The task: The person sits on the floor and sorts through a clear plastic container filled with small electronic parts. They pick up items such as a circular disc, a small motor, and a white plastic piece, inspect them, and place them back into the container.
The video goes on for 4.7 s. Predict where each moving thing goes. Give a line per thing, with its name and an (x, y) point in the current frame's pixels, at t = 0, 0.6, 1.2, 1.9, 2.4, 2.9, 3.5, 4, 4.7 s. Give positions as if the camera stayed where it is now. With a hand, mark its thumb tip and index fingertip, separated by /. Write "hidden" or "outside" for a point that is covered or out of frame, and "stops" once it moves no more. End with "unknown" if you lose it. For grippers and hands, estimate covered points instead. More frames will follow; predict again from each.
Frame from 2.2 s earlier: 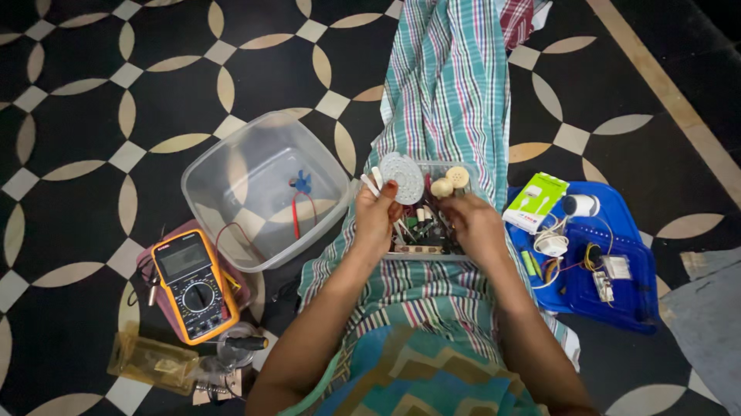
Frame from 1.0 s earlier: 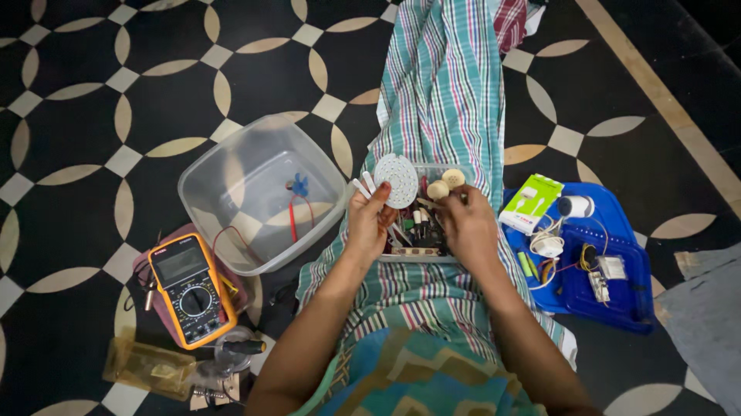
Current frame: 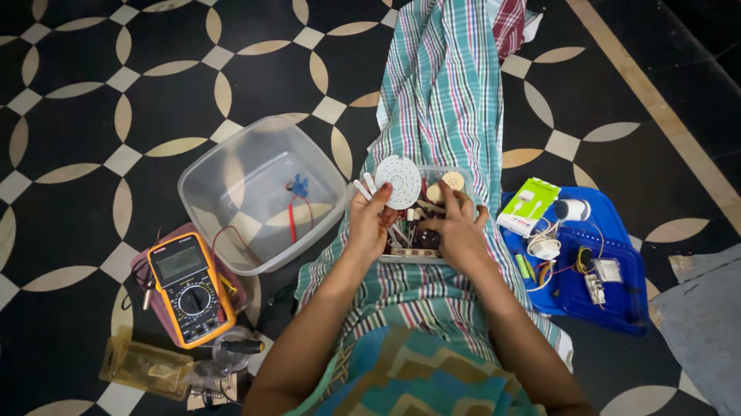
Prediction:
white round LED disc: (398, 183) (395, 181) (386, 177) (392, 181) (429, 203) (429, 209) (417, 208) stops
left hand: (387, 186)/(391, 187) (385, 184)/(389, 188) (377, 183)/(378, 186) (382, 185)/(385, 186) (419, 202)/(421, 200) (400, 187)/(410, 194) (421, 189)/(435, 185) (369, 206)/(360, 189) (366, 206)/(362, 189)
right hand: (450, 241)/(421, 232) (442, 241)/(423, 237) (415, 234)/(412, 227) (435, 207)/(432, 210) (467, 198)/(469, 197) (453, 204)/(453, 201) (418, 229)/(417, 228) (404, 215)/(409, 223) (400, 215)/(397, 206)

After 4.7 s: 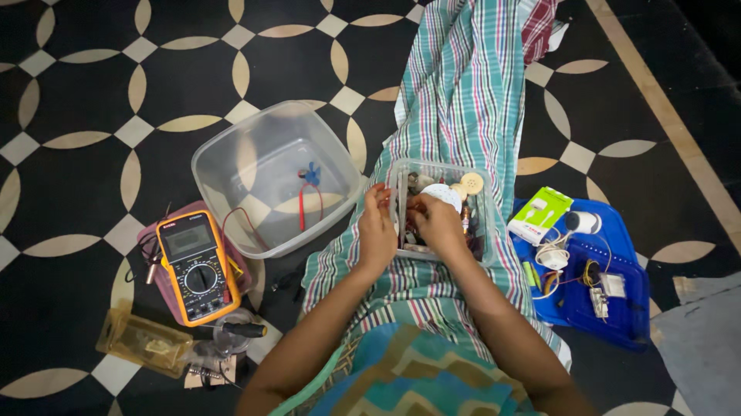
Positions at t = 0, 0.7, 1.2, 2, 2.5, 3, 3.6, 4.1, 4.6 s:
small motor with blue propeller: (309, 174) (309, 174) (309, 174) (306, 178) (322, 153) (454, 196) stops
left hand: (383, 202)/(380, 185) (389, 210)/(390, 192) (394, 215)/(397, 192) (298, 176)/(305, 169) (306, 154)/(311, 147) (429, 197)/(436, 191) (445, 199)/(444, 186) (440, 199)/(439, 183) (445, 208)/(451, 182)
right hand: (415, 214)/(412, 205) (514, 208)/(509, 204) (484, 227)/(488, 213) (464, 212)/(467, 197) (464, 214)/(464, 204) (458, 217)/(472, 195) (457, 212)/(471, 199) (452, 214)/(461, 199) (467, 210)/(464, 201)

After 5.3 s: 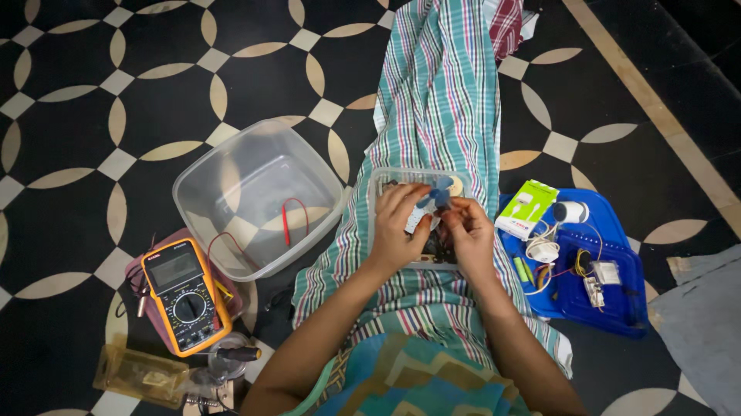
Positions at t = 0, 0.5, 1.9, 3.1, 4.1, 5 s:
small motor with blue propeller: (438, 196) (435, 204) (432, 213) (422, 226) (406, 230) (406, 230)
red multimeter probe with lead: (286, 226) (286, 226) (286, 226) (286, 226) (288, 227) outside
left hand: (429, 216)/(426, 188) (432, 216)/(425, 188) (431, 233)/(431, 200) (367, 197)/(367, 175) (297, 235)/(298, 226) (47, 266)/(18, 244)
right hand: (447, 213)/(448, 202) (441, 222)/(448, 206) (437, 231)/(445, 202) (419, 241)/(421, 211) (443, 213)/(438, 214) (432, 202)/(429, 204)

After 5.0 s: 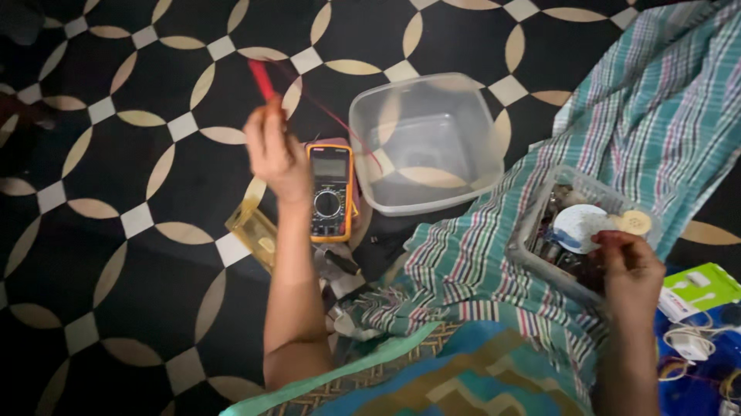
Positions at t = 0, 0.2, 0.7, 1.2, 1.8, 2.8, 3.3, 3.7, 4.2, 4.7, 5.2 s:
red multimeter probe with lead: (266, 90) (260, 99) (271, 160) (287, 184) stops
pair of green batteries: (673, 363) (673, 363) (673, 363) (673, 363) (673, 363) (673, 363) (649, 357) (686, 378) (584, 284) (531, 259) (531, 259)
left hand: (283, 127)/(280, 101) (274, 144)/(268, 112) (266, 168)/(263, 170) (484, 207)/(487, 194) (583, 250)/(598, 233) (561, 238)/(591, 225) (564, 239)/(590, 227) (564, 239)/(586, 228) (561, 238)/(589, 224) (564, 237)/(594, 223) (570, 237)/(593, 225)
right hand: (609, 238)/(603, 238) (604, 234)/(597, 237) (624, 245)/(616, 244) (624, 257)/(620, 252) (621, 273)/(620, 260) (654, 362)/(670, 370) (644, 361)/(653, 370) (695, 381)/(685, 380) (638, 296)/(642, 279) (643, 291)/(695, 273) (701, 372)/(711, 365)

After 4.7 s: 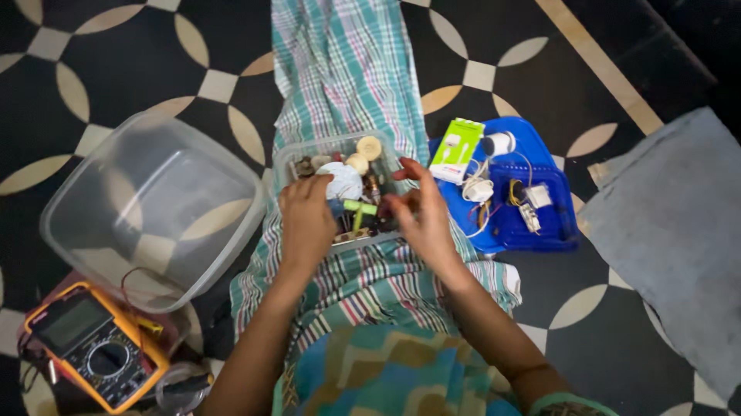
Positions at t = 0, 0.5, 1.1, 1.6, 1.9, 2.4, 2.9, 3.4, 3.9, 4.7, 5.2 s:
black bulb holder with yellow wires: (516, 192) (516, 192) (537, 175) (343, 167) (335, 172) (341, 201) (300, 186) (318, 199) (291, 195) (362, 168) (318, 206)
left hand: (322, 203)/(329, 177) (326, 200)/(332, 179) (333, 197)/(334, 174) (355, 206)/(321, 161) (336, 201)/(315, 162) (343, 217)/(335, 184) (306, 209)/(289, 167) (309, 228)/(308, 184) (298, 214)/(282, 179) (303, 200)/(289, 209) (56, 217)/(35, 229)
right hand: (394, 201)/(406, 165) (475, 208)/(475, 200) (519, 177)/(538, 164) (356, 178)/(361, 154) (352, 180)/(351, 166) (342, 175)/(341, 165) (302, 173)/(298, 158) (348, 169)/(346, 162) (327, 203)/(341, 185) (360, 175)/(378, 153) (346, 190)/(335, 182)

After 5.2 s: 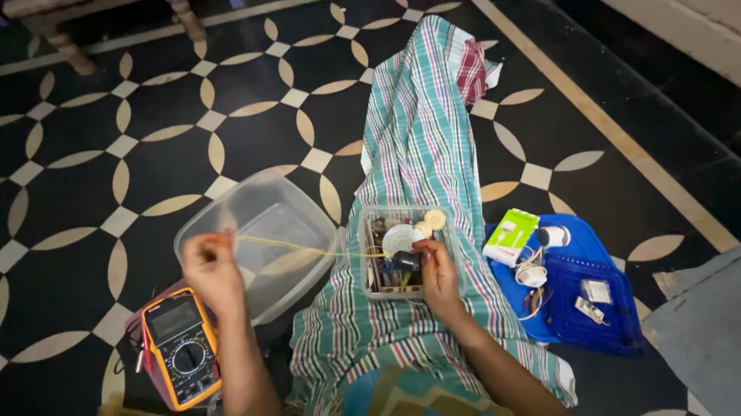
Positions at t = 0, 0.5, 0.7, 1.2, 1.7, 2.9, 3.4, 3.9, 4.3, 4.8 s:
black bulb holder with yellow wires: (406, 262) (407, 255) (403, 250) (439, 242) (420, 243) (401, 260) (424, 239) (418, 244) stops
left hand: (227, 236)/(213, 241) (397, 259)/(390, 234) (393, 251)/(395, 235) (278, 263)/(287, 248) (390, 252)/(388, 220) (379, 244)/(384, 235) (402, 277)/(405, 270) (403, 281)/(403, 276) (406, 285)/(406, 280) (405, 287)/(406, 279)
right hand: (428, 254)/(421, 246) (428, 250)/(422, 240) (415, 257)/(411, 242) (451, 239)/(440, 235) (433, 244)/(426, 237) (411, 267)/(406, 252) (436, 239)/(427, 243) (428, 242)/(423, 249) (432, 240)/(422, 246) (433, 238)/(429, 250)

